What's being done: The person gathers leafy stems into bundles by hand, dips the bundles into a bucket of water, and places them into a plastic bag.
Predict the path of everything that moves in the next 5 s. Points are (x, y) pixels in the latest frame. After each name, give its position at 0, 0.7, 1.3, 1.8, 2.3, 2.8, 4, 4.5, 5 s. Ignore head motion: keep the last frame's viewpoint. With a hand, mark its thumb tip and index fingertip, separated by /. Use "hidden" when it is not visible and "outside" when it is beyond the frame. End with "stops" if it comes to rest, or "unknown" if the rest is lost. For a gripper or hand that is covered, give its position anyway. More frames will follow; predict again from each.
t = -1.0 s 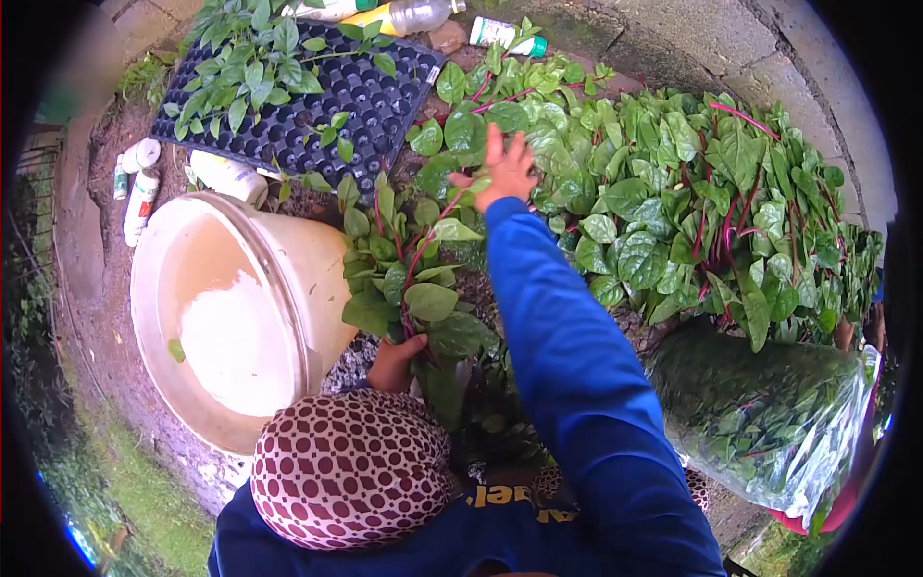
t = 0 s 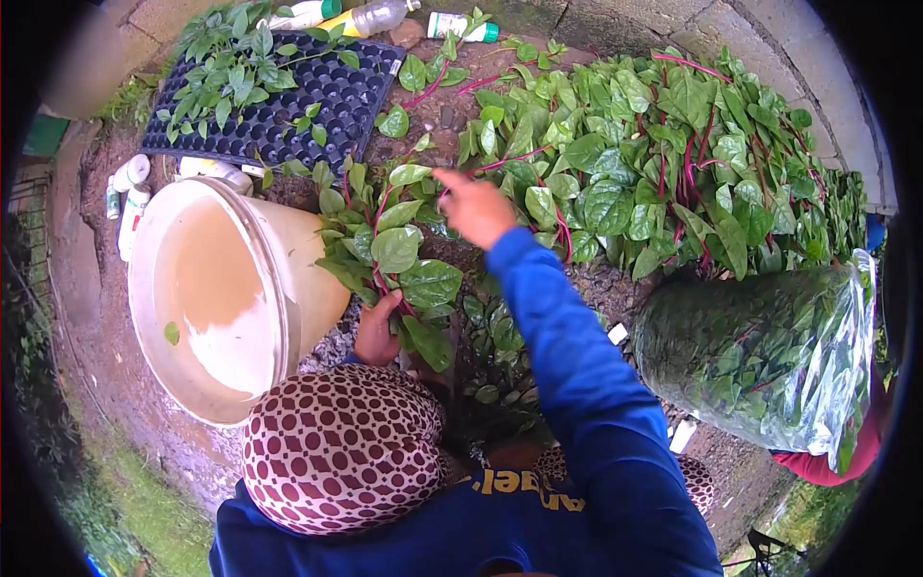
bundle of leafy red stems: (387, 248) (386, 231) (391, 230) (418, 226) (415, 233) stops
left hand: (397, 295)/(400, 276) (403, 279)/(410, 267) (409, 277)/(408, 265) (415, 265)/(439, 266) (433, 271)/(441, 265) (439, 275)/(441, 265) stops
right hand: (445, 200)/(441, 180) (413, 297)/(402, 294) (434, 100)/(425, 95) (446, 309)/(441, 297) (540, 248)/(552, 232) (596, 233)/(591, 225) (514, 253)/(516, 244) (537, 235)/(538, 222) (518, 249)/(526, 237)

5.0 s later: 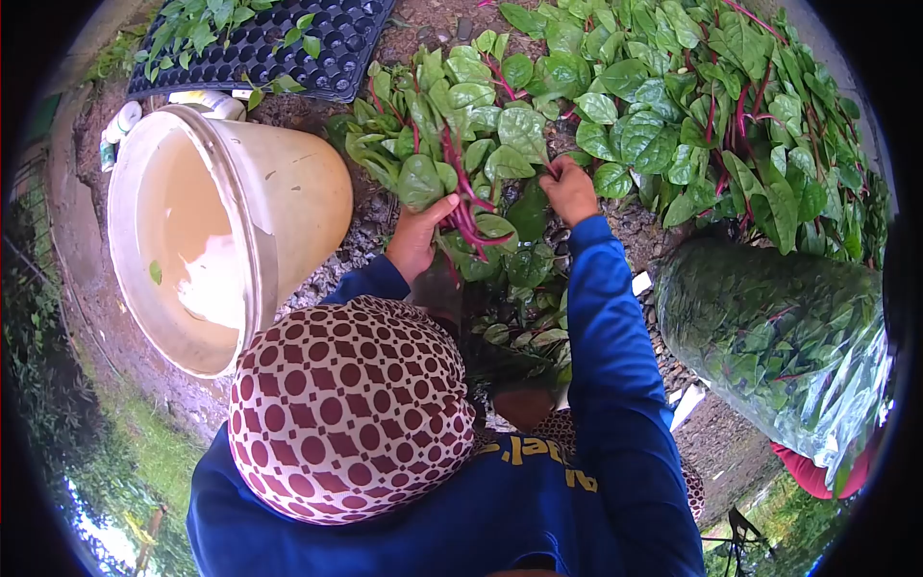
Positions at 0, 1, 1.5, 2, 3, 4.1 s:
bundle of leafy red stems: (430, 151) (438, 148) (449, 148) (444, 140) stops
left hand: (454, 198)/(450, 183) (476, 210)/(473, 193) (474, 218)/(483, 203) (477, 196)/(482, 190) (462, 191)/(474, 185) (475, 192)/(474, 186)
right hand: (543, 176)/(552, 164) (511, 220)/(503, 200) (525, 193)/(527, 179) (489, 203)/(490, 187) (545, 190)/(538, 184) (489, 219)/(487, 209)

